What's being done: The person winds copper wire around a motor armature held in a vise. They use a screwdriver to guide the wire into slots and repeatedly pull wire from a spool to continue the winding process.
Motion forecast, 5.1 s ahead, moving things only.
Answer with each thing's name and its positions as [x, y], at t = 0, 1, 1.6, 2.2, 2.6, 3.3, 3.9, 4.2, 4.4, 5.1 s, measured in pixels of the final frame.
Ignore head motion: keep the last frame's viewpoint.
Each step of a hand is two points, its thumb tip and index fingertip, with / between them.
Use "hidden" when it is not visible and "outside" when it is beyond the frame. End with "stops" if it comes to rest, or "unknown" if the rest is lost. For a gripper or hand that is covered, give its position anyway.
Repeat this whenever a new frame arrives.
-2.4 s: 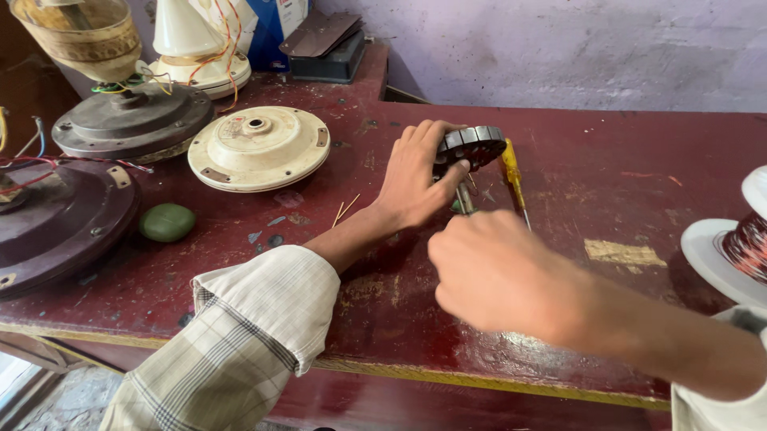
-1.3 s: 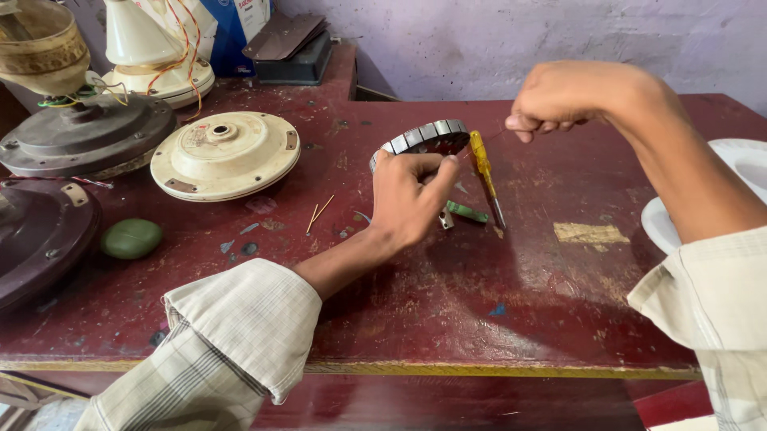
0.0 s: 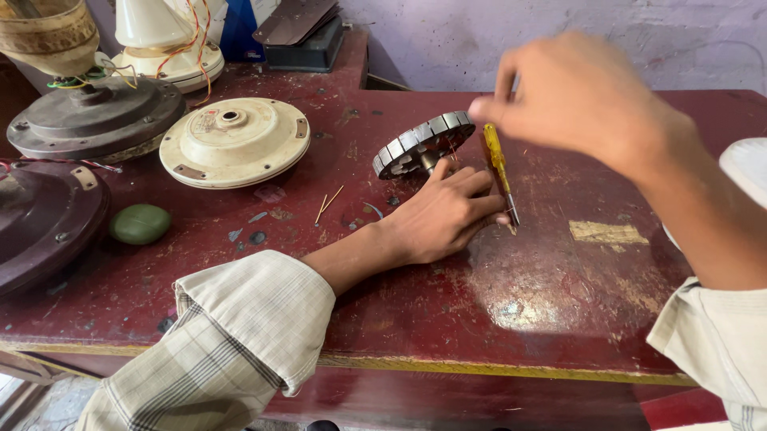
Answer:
slotted metal motor armature: [423, 146] [445, 128] [447, 136] [445, 135] [447, 135] [444, 140] [442, 136] [441, 139] [442, 139] [451, 132]
strand of copper wire: [467, 134] [483, 144] [470, 151] [479, 140] [474, 111] [443, 124] [442, 108] [442, 123] [455, 126] [448, 179]
left hand: [498, 221]/[500, 211] [463, 187]/[475, 136] [447, 157]/[432, 116] [448, 158]/[440, 109] [448, 157]/[438, 105] [447, 159]/[434, 106] [442, 159]/[434, 105] [443, 162]/[436, 109] [443, 160]/[439, 106] [443, 146]/[444, 107]
right hand: [481, 121]/[507, 102] [488, 151]/[479, 139] [482, 141]/[475, 142] [488, 132]/[484, 134] [481, 97]/[472, 103] [457, 121]/[441, 115] [453, 108]/[439, 101] [460, 117]/[447, 119] [465, 119]/[454, 123] [481, 220]/[493, 219]

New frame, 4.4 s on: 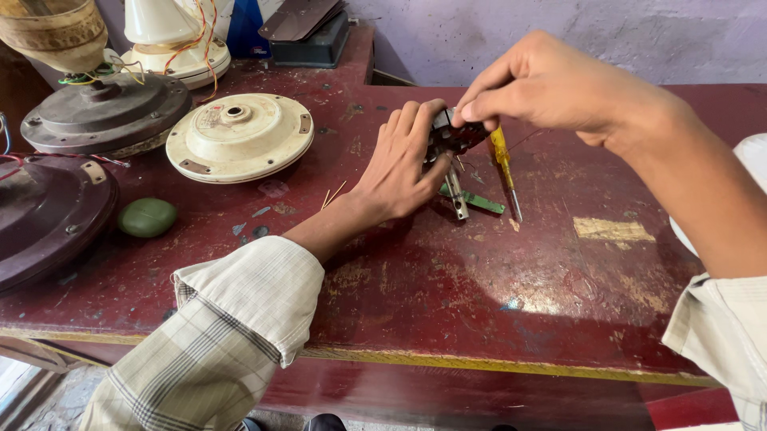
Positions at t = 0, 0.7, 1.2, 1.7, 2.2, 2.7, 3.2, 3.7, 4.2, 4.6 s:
slotted metal motor armature: [446, 134] [454, 127] [446, 130] [449, 130] [447, 132] [455, 120] [457, 126] [459, 124] [444, 127] [443, 129]
strand of copper wire: [458, 121] [451, 171] [441, 199] [428, 169] [589, 110] [469, 187] [462, 212] [515, 144] [543, 142] [562, 142]
left hand: [447, 156]/[443, 101] [446, 141]/[448, 102] [450, 147]/[439, 102] [449, 141]/[440, 112] [450, 146]/[440, 119] [457, 180]/[480, 143] [450, 180]/[464, 161] [472, 177]/[463, 165] [473, 198]/[453, 178] [465, 196]/[444, 179]
right hand: [468, 113]/[457, 117] [485, 216]/[497, 215] [441, 264]/[453, 268] [395, 209]/[429, 218] [605, 95]/[622, 106] [474, 230]/[481, 208] [463, 236]/[470, 222] [524, 133]/[523, 139] [554, 136]/[563, 140] [582, 132]/[600, 150]

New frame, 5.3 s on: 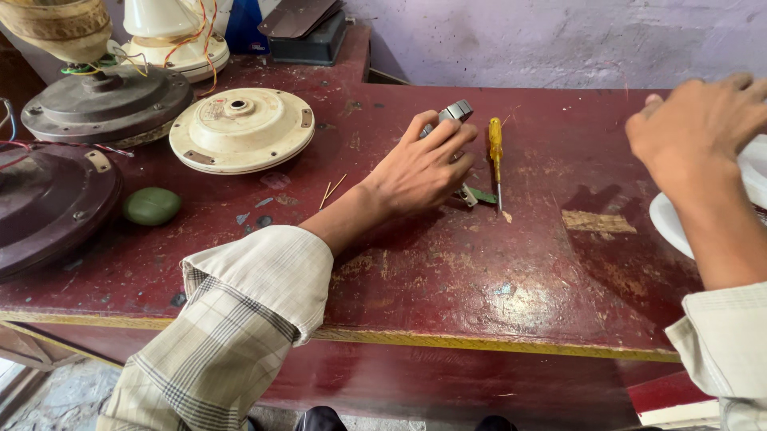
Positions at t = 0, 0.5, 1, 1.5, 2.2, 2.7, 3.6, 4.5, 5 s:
white spool of copper wire: [745, 192] [701, 208] [661, 146] [635, 141] [628, 143] [624, 141] [605, 140] [604, 135] [599, 76]
left hand: [465, 177]/[468, 154] [478, 179]/[467, 151] [470, 181]/[472, 146] [467, 184]/[462, 160] [462, 183]/[456, 163] [462, 183]/[454, 163] [463, 185]/[455, 162] [463, 186]/[455, 162] [462, 195]/[461, 167]
right hand: [660, 105]/[704, 114] [687, 153]/[695, 145] [650, 127]/[655, 95] [601, 133]/[590, 94] [570, 129]/[609, 101] [575, 131]/[601, 106] [563, 127]/[578, 112] [572, 127]/[582, 109] [641, 63]/[651, 45]

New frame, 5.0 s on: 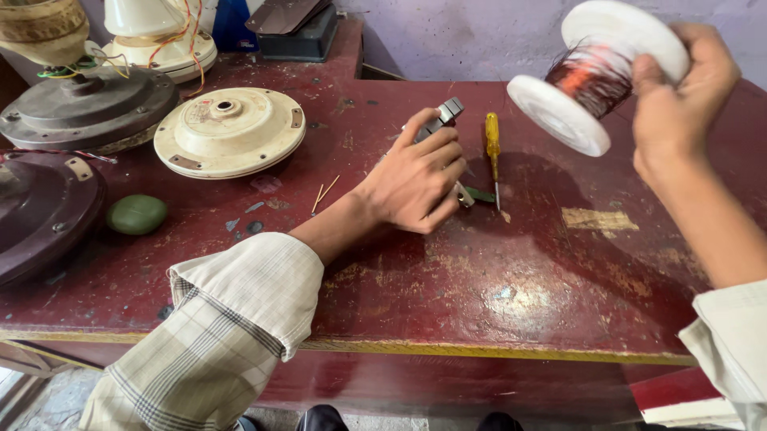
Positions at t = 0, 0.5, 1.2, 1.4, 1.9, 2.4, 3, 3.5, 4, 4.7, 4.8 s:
slotted metal motor armature: [433, 123] [428, 122] [398, 95] stops
white spool of copper wire: [593, 79] [621, 65] [546, 171] [545, 177] [542, 163] [542, 31] [547, 72] [512, 98] [443, 104] outside outside
strand of copper wire: [519, 102] [519, 102] [519, 102] [519, 102] hidden hidden hidden hidden [549, 122] [505, 128] [496, 141]
left hand: [456, 196]/[455, 167] [465, 192]/[468, 161] [483, 196]/[490, 133] [501, 168]/[485, 133] [505, 162]/[476, 163] outside/[471, 6] [572, 58]/[571, 24] [419, 16]/[442, 25] outside/[471, 13] outside outside
right hand: [639, 56]/[648, 37] [660, 55]/[650, 46] [541, 104]/[532, 108] [542, 105]/[534, 109] [565, 90]/[541, 104] [582, 91]/[577, 118] [603, 87]/[574, 82] [547, 140]/[531, 128] [566, 133]/[560, 133] [512, 151]/[507, 166] [513, 154]/[507, 170]

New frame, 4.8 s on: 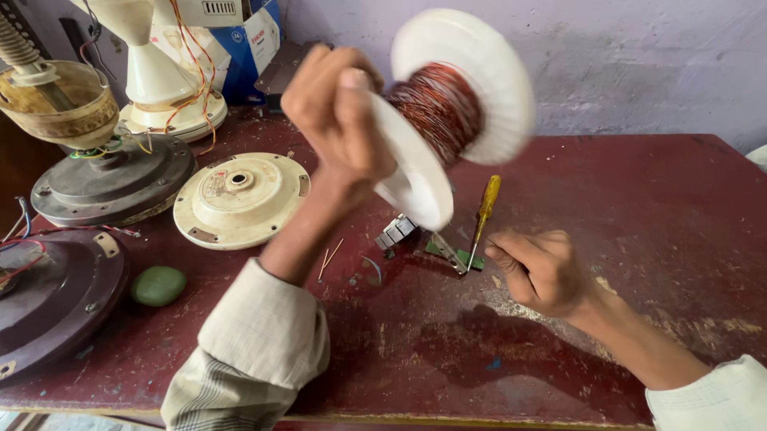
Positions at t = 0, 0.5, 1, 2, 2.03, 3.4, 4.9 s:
slotted metal motor armature: [401, 230] [401, 230] [401, 230] [401, 230] [401, 230] [401, 230] [416, 206]
white spool of copper wire: [437, 115] [490, 317] [488, 175] [469, 279] [469, 287] [581, 267] [581, 267]
strand of copper wire: [484, 239] [560, 231] [506, 236] hidden hidden [542, 198] [438, 221]
left hand: [347, 70]/[368, 95] [527, 187]/[506, 221] [402, 92]/[424, 129] [543, 168]/[498, 222] [548, 179]/[506, 230] [538, 298]/[527, 295] [432, 222]/[425, 186]
right hand: [500, 247]/[496, 255] [569, 205]/[553, 207] [491, 252]/[489, 230] [549, 208]/[549, 204] [556, 198]/[554, 196] [655, 152]/[660, 151] [449, 229]/[457, 227]

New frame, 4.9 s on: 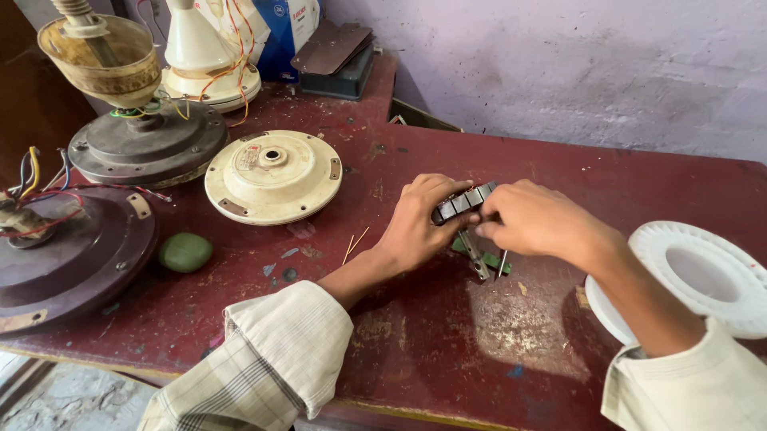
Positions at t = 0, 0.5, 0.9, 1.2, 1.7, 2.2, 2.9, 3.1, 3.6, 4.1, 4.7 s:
strand of copper wire: [477, 221] [492, 214] [486, 225] [493, 211] [492, 198] [467, 167] [479, 231] [474, 247] [481, 265] [497, 217] [479, 172]
right hand: [487, 231]/[494, 230] [504, 206]/[499, 216] [506, 227]/[501, 228] [513, 212]/[504, 221] [493, 195]/[492, 211] [476, 165]/[461, 161] [505, 295]/[518, 301] [471, 327]/[481, 330] [481, 228]/[525, 249] [507, 214]/[503, 216] [488, 168]/[477, 166]

